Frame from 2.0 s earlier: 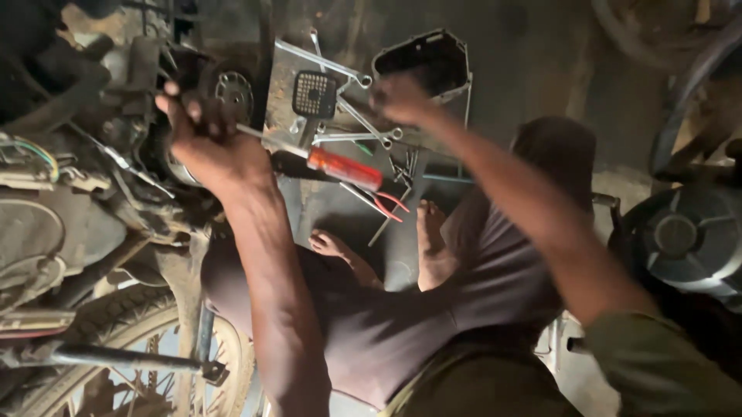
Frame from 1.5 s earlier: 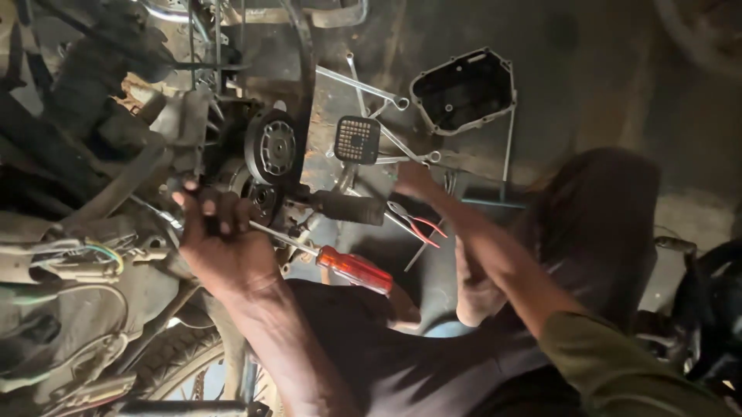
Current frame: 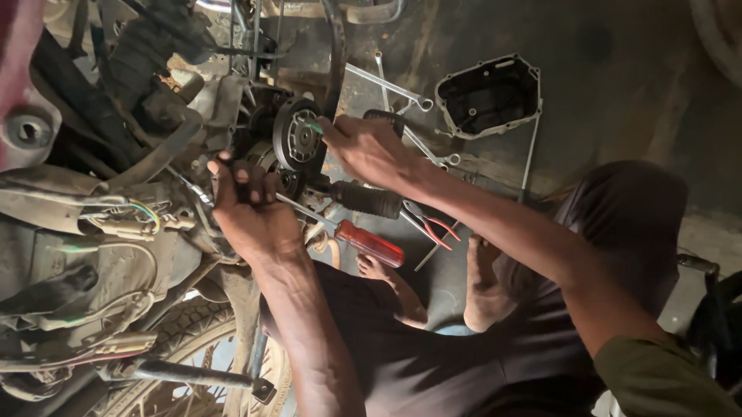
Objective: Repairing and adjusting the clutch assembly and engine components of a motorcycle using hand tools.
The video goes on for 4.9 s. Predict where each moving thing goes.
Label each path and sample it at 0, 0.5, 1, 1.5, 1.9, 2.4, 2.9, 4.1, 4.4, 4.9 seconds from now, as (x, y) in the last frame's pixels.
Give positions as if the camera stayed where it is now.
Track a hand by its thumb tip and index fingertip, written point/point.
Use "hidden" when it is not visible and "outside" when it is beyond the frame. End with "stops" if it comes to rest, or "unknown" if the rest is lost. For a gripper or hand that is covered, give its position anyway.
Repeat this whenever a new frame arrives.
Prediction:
red-handled screwdriver: (341, 229) (344, 228) (345, 228) (340, 209) (341, 208) (348, 197) (417, 170) (400, 136) (396, 137) (394, 134)
small green and black screwdriver: (315, 127) (307, 116) hidden hidden hidden (365, 104) (431, 173) (423, 107) (451, 136) (470, 126)
left hand: (209, 168)/(223, 162) (215, 164)/(229, 157) (217, 164)/(230, 157) (260, 117)/(279, 120) (254, 123)/(273, 124) (244, 122)/(263, 113) (321, 117)/(331, 106) (338, 121)/(343, 110) (333, 108)/(331, 108) (340, 117)/(341, 116)
right hand: (340, 133)/(325, 118) (336, 116)/(310, 107) (316, 119)/(315, 118) (328, 112)/(324, 103) (323, 114)/(318, 102) (353, 116)/(357, 111) (420, 192)/(423, 166) (408, 110)/(404, 130) (431, 166)/(428, 139) (473, 91)/(463, 119)

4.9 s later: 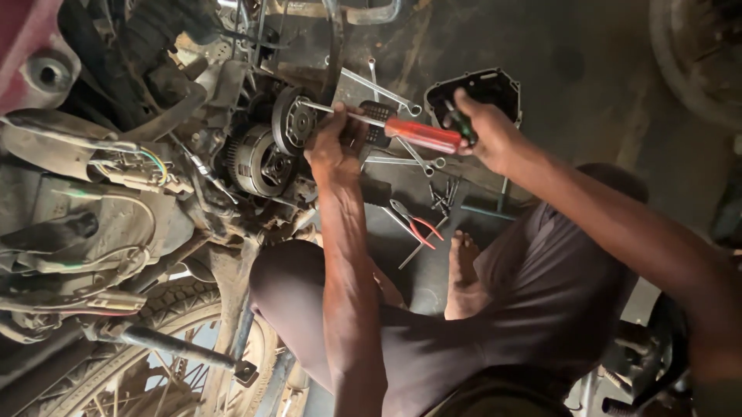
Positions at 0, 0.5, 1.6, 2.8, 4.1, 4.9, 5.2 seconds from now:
red-handled screwdriver: (388, 126) (396, 122) (398, 120) (389, 129) (394, 218) (374, 196) (332, 206)
small green and black screwdriver: (458, 119) hidden (433, 220) stops
left hand: (339, 108)/(340, 107) (340, 114)/(347, 103) (341, 105)/(345, 96) (335, 104)/(348, 98) (340, 157)/(351, 150) (307, 154)/(317, 150) (259, 152)/(271, 149)
right hand: (461, 89)/(452, 115) (429, 204)/(435, 200) (429, 111)/(416, 126) (421, 149)/(417, 134) (467, 128)/(466, 122) (468, 114)/(472, 113) (480, 54)/(482, 51)

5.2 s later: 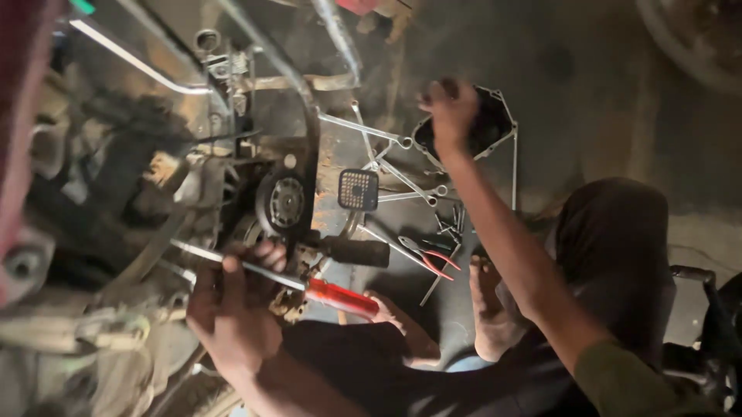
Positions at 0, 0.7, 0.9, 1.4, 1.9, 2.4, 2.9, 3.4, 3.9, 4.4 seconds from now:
red-handled screwdriver: (310, 287) (274, 292) (273, 293) (275, 300) (273, 300) (276, 297) (276, 300) (303, 288) (293, 277) (294, 272)
left hand: (227, 258)/(239, 249) (188, 274)/(196, 262) (186, 275)/(195, 262) (190, 276)/(201, 266) (192, 277)/(202, 266) (195, 273)/(204, 262) (198, 272)/(209, 264) (231, 250)/(243, 243) (228, 249)/(235, 239) (235, 250)/(236, 240)
right hand: (432, 86)/(434, 82) (264, 228)/(268, 221) (260, 233)/(262, 226) (264, 235)/(259, 230) (259, 240)/(260, 231) (263, 230)/(269, 221) (260, 226)/(266, 240) (418, 99)/(422, 102) (432, 143)/(428, 137) (427, 138)/(427, 130)

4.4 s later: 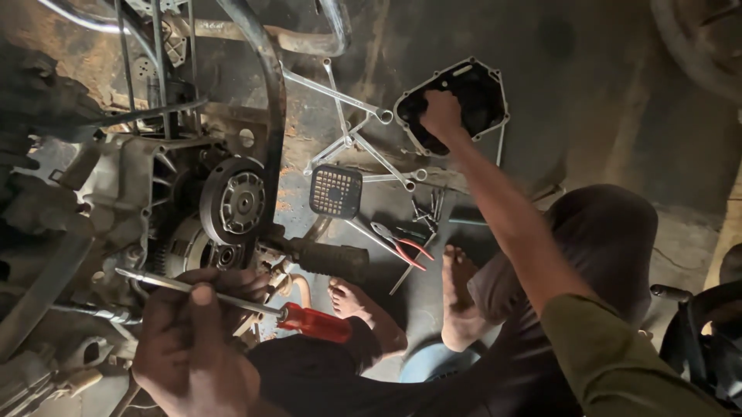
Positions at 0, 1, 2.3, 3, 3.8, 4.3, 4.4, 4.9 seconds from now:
red-handled screwdriver: (284, 314) (278, 308) (265, 338) (247, 354) stops
left hand: (204, 289)/(206, 272) (204, 284)/(211, 270) (174, 310)/(181, 289) (136, 321)/(149, 303) stops
right hand: (426, 114)/(427, 104) (430, 106)/(433, 106) (389, 45)/(387, 42) (262, 182)/(259, 177) (266, 189)/(239, 157) (264, 178)/(255, 167) (264, 181)/(253, 174) (278, 189)/(246, 174)

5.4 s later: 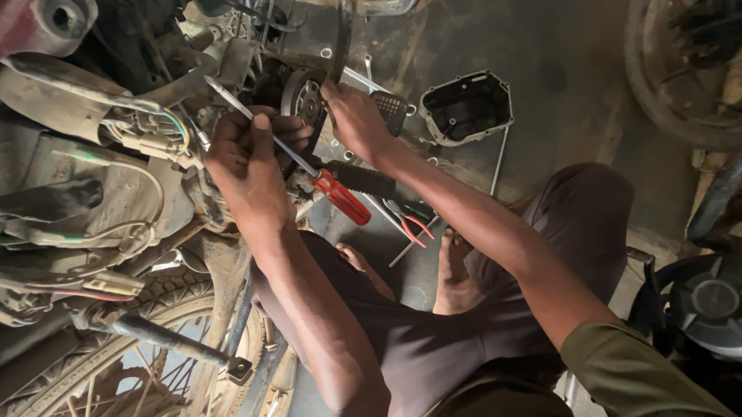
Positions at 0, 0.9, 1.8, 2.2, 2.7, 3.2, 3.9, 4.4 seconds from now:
left hand: (261, 113)/(270, 110) (264, 114)/(272, 109) (270, 113)/(278, 109) (269, 113)/(277, 109) (268, 113)/(277, 110) (272, 113)/(280, 108) stops
right hand: (334, 106)/(324, 86) (322, 138)/(322, 130) (318, 135)/(319, 125) (320, 134)/(320, 125) (316, 133)/(316, 124) (315, 133)/(317, 125) (314, 130)/(319, 131) (312, 130)/(308, 136)

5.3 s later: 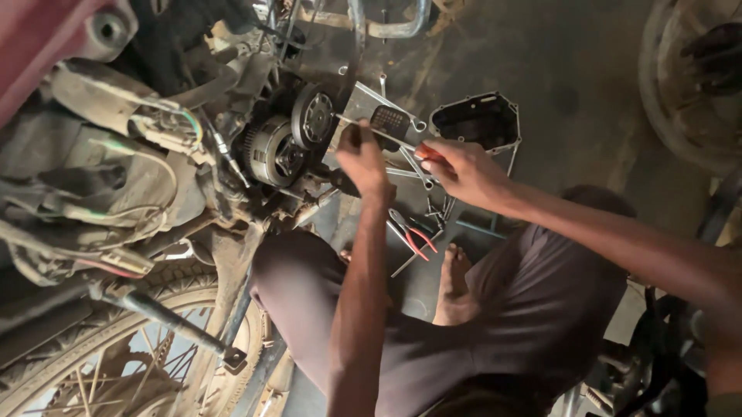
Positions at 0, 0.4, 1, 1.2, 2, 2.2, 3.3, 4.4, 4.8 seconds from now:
red-handled screwdriver: (417, 151) (410, 152) (409, 151) (409, 148) (412, 143) (413, 142) (417, 138) stops
left hand: (363, 121)/(372, 128) (353, 120)/(369, 136) (356, 117)/(371, 138) (354, 116)/(371, 137) (354, 115)/(368, 130) (353, 115)/(365, 127) (358, 122)/(359, 111) stops
right hand: (424, 163)/(421, 145) (422, 162)/(413, 154) (420, 157)/(418, 148) (418, 157)/(416, 150) (423, 137)/(415, 151) (426, 137)/(423, 155) (459, 123)/(433, 144) (464, 131)/(442, 162) (457, 134)/(455, 147)

